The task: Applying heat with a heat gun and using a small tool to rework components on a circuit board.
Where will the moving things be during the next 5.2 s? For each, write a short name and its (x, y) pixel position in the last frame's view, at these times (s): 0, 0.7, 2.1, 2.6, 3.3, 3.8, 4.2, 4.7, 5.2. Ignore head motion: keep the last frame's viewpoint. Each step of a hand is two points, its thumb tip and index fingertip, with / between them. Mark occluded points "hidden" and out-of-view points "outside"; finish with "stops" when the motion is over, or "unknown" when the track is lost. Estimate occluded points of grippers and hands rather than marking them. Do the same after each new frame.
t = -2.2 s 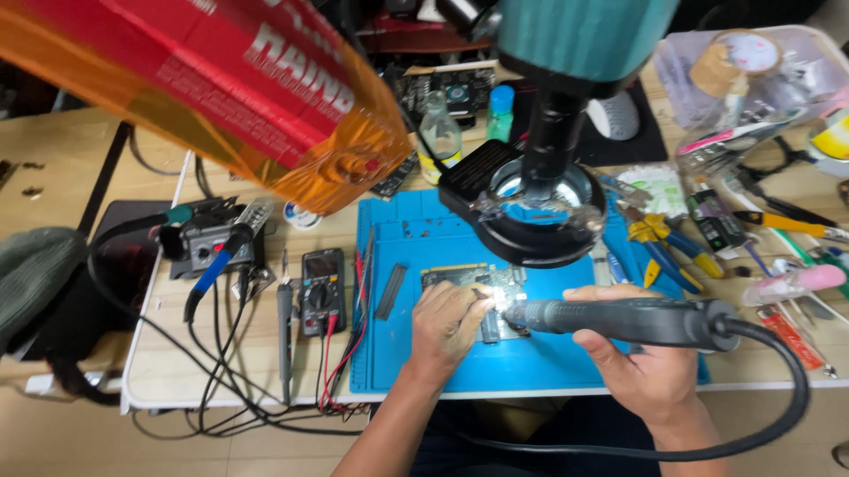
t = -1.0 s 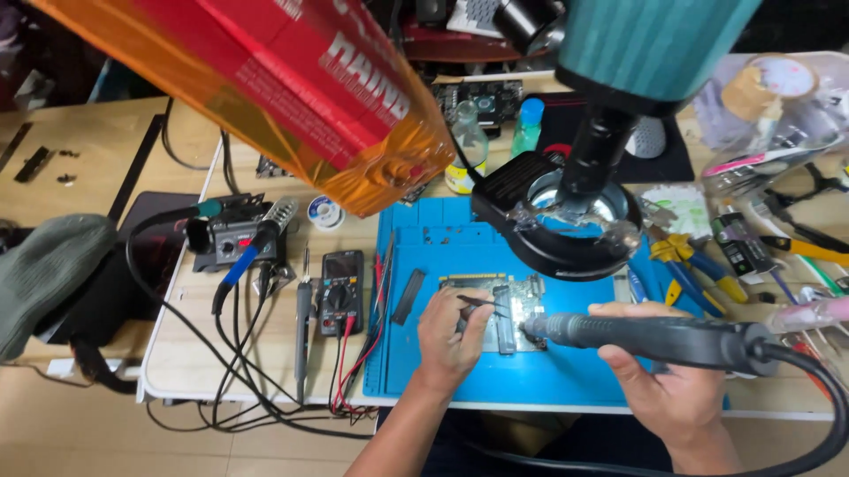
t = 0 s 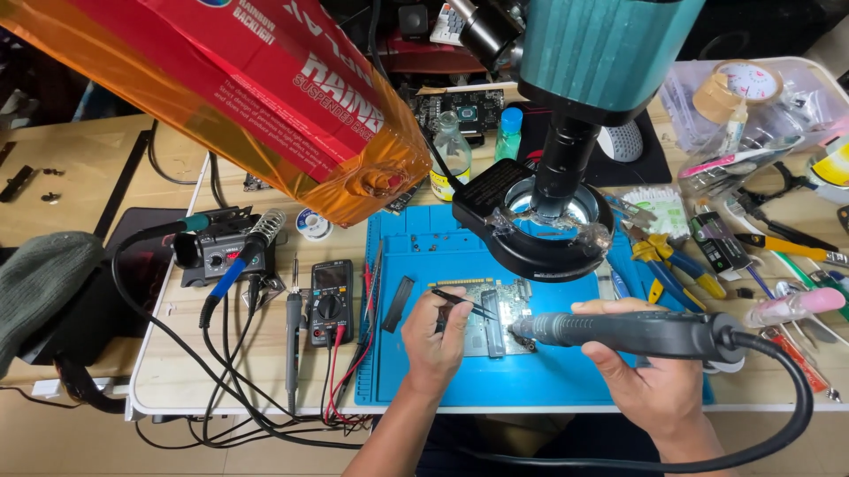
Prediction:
black tweezers: (462, 302) (465, 303) (466, 301) (462, 298) (466, 301) (465, 303) (471, 306) (475, 308) (479, 310)
left hand: (465, 305)/(464, 298) (473, 308)/(474, 300) (477, 306)/(475, 301) (473, 305)/(471, 300) (476, 308)/(472, 294) (479, 309)/(478, 298) (483, 313)/(480, 302) (487, 317)/(486, 305) (491, 318)/(488, 308)
right hand: (589, 344)/(586, 315) (589, 345)/(587, 314) (591, 343)/(590, 314) (584, 337)/(583, 311) (572, 336)/(574, 308) (579, 339)/(575, 311) (583, 343)/(577, 316) stops

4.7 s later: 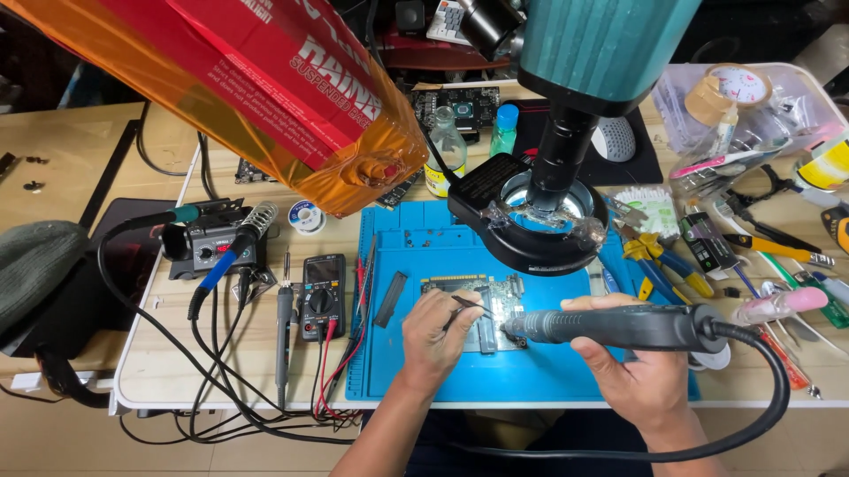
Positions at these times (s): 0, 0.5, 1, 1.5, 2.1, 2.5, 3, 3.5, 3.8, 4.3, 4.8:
dark grey hot air gun: (614, 327) (617, 325) (616, 326) (618, 325) (614, 325) (618, 321) (616, 315) (615, 316) (625, 311) (620, 323) (617, 326)
right hand: (577, 340)/(570, 315) (580, 336)/(574, 313) (578, 340)/(572, 315) (580, 336)/(574, 313) (574, 339)/(568, 312) (579, 330)/(572, 303) (573, 325)/(570, 302) (572, 330)/(577, 299) (579, 320)/(577, 297) (579, 335)/(572, 308) (580, 340)/(570, 312)

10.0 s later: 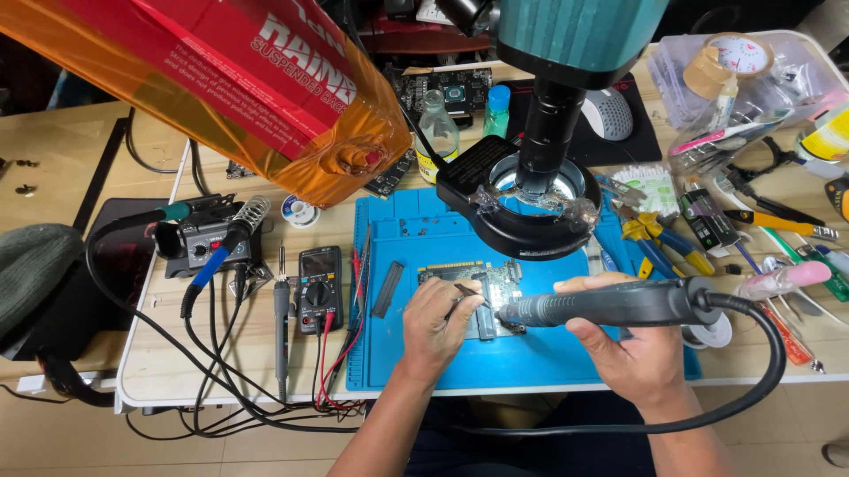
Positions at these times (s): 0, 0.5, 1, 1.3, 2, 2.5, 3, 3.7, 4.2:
left hand: (481, 298)/(478, 289) (481, 298)/(478, 291) (483, 297)/(479, 292) (483, 297)/(480, 294) (484, 299)/(481, 295) (486, 298)/(482, 298) (488, 299)/(480, 306) stops

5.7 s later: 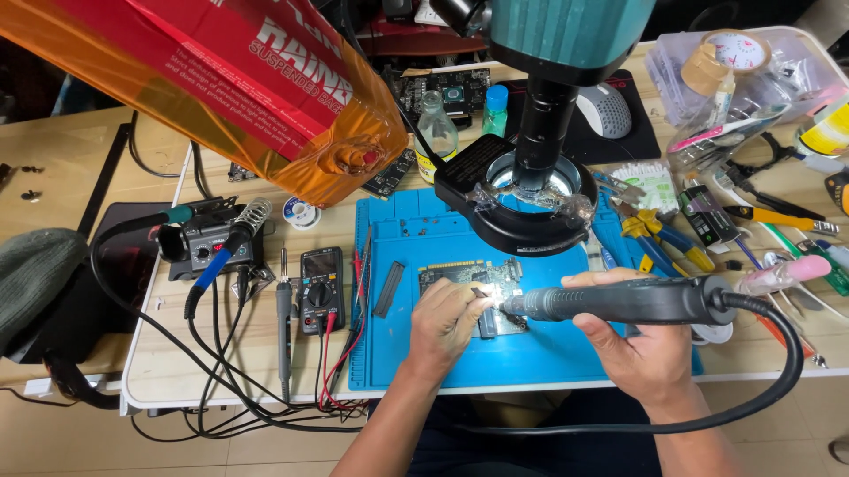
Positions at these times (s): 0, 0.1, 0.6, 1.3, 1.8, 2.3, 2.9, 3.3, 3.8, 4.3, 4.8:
dark grey hot air gun: (618, 302) (618, 302) (652, 316) (662, 325) (684, 335) (667, 321) (638, 318) (631, 322) (626, 321) (625, 323) (633, 322)
black tweezers: (479, 294) (479, 294) (473, 291) (423, 226) (450, 207) (460, 240) (477, 296) stops
left hand: (491, 300)/(483, 305) (491, 300)/(482, 306) (486, 298)/(482, 295) (428, 224)/(427, 214) (460, 194)/(443, 215) (477, 241)/(460, 259) (488, 305)/(484, 301) (493, 308)/(484, 309) (494, 310)/(485, 311) (495, 309)/(488, 306) (487, 307)/(481, 305)
right hand: (579, 318)/(572, 289) (581, 317)/(574, 290) (606, 325)/(597, 296) (617, 336)/(630, 296) (627, 340)/(639, 302) (616, 329)/(611, 293) (590, 329)/(585, 297) (591, 334)/(583, 303) (588, 333)/(580, 306) (587, 335)/(578, 308) (591, 333)/(583, 299)

